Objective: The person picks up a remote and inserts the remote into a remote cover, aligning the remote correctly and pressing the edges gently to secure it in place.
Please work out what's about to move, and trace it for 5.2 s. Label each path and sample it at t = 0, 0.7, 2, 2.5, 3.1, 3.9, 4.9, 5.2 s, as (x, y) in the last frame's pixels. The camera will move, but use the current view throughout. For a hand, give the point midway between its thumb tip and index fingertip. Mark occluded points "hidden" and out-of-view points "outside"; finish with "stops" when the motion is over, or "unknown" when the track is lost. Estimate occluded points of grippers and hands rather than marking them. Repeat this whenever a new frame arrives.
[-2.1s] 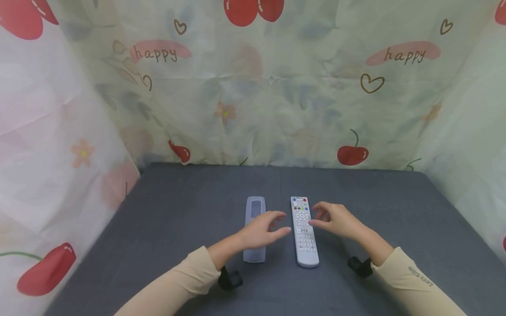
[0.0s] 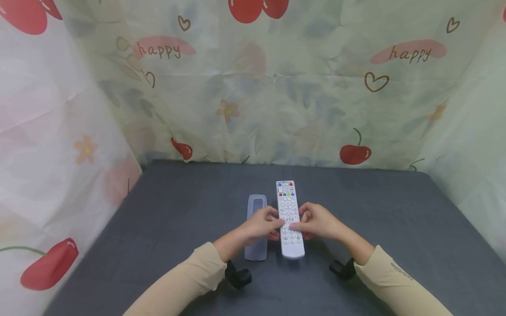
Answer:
white remote control: (289, 219) (279, 207) (283, 194) (281, 206) (278, 207) (278, 205) (282, 201) (282, 198)
left hand: (282, 215) (272, 204) (270, 198) (273, 197) (270, 193) (270, 192) (251, 208) (250, 214)
right hand: (292, 219) (284, 210) (284, 198) (285, 202) (289, 194) (283, 195) (288, 194) (289, 192)

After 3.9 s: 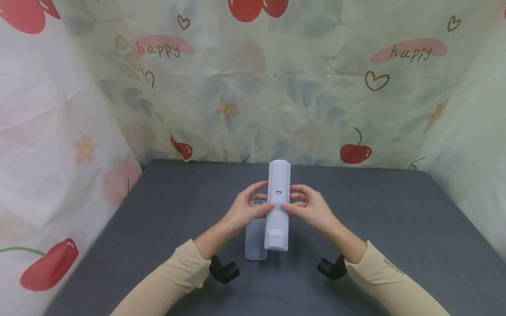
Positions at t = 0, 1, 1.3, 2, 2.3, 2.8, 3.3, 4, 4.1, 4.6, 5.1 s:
white remote control: (278, 205) (282, 201) (283, 198) (280, 188) (279, 188) (279, 188) (278, 189) (273, 189) (272, 189) (270, 188) (268, 188)
left hand: (270, 191) (251, 207) (250, 214) (249, 215) (249, 215) (249, 215) (249, 215) (248, 215) (248, 214) (248, 208) (249, 208)
right hand: (284, 195) (288, 193) (289, 192) (287, 185) (286, 185) (285, 185) (283, 187) (279, 186) (279, 185) (277, 184) (274, 182)

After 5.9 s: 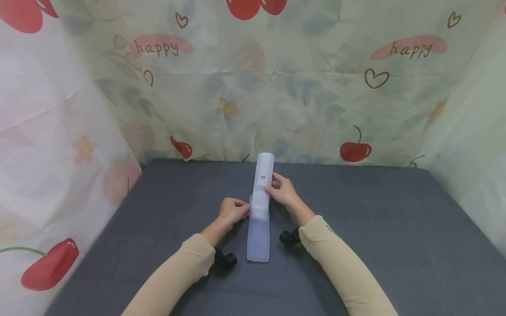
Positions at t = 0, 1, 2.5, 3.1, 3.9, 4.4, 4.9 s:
white remote control: (263, 186) (269, 180) (274, 173) (277, 172) (283, 173) (289, 169) (283, 173)
translucent silicone remote cover: (259, 227) (264, 225) (274, 224) (279, 224) (278, 223) (282, 219) (279, 223)
left hand: (249, 206) (258, 200) (269, 192) (272, 192) (274, 192) (269, 197) (269, 197)
right hand: (268, 179) (275, 172) (286, 201) (289, 196) (285, 187) (290, 185) (287, 188)

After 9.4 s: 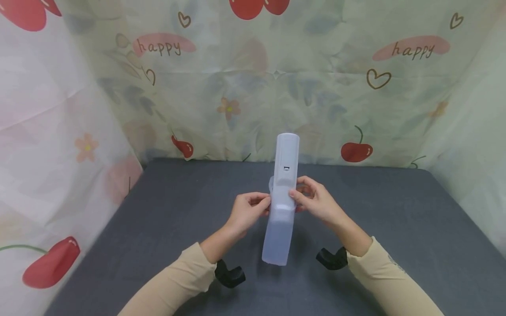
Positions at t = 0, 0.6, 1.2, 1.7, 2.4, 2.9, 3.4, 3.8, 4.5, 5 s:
white remote control: (285, 177) (282, 177) (275, 172) (278, 176) (280, 175) (284, 179) (292, 175) (290, 177) (288, 180) (284, 178)

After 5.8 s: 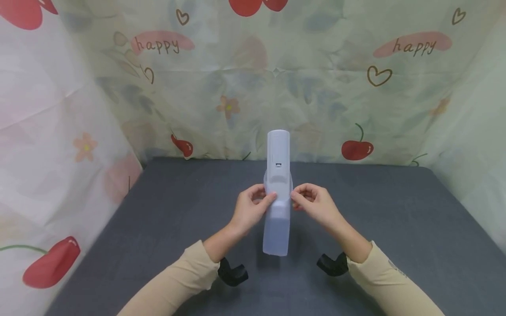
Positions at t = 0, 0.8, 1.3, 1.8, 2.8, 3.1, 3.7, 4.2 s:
white remote control: (278, 174) (283, 174) (281, 175) (287, 179) (294, 173) (292, 176) (290, 178) (287, 176)
right hand: (290, 194) (294, 187) (293, 187) (290, 184) (296, 179) (294, 182) stops

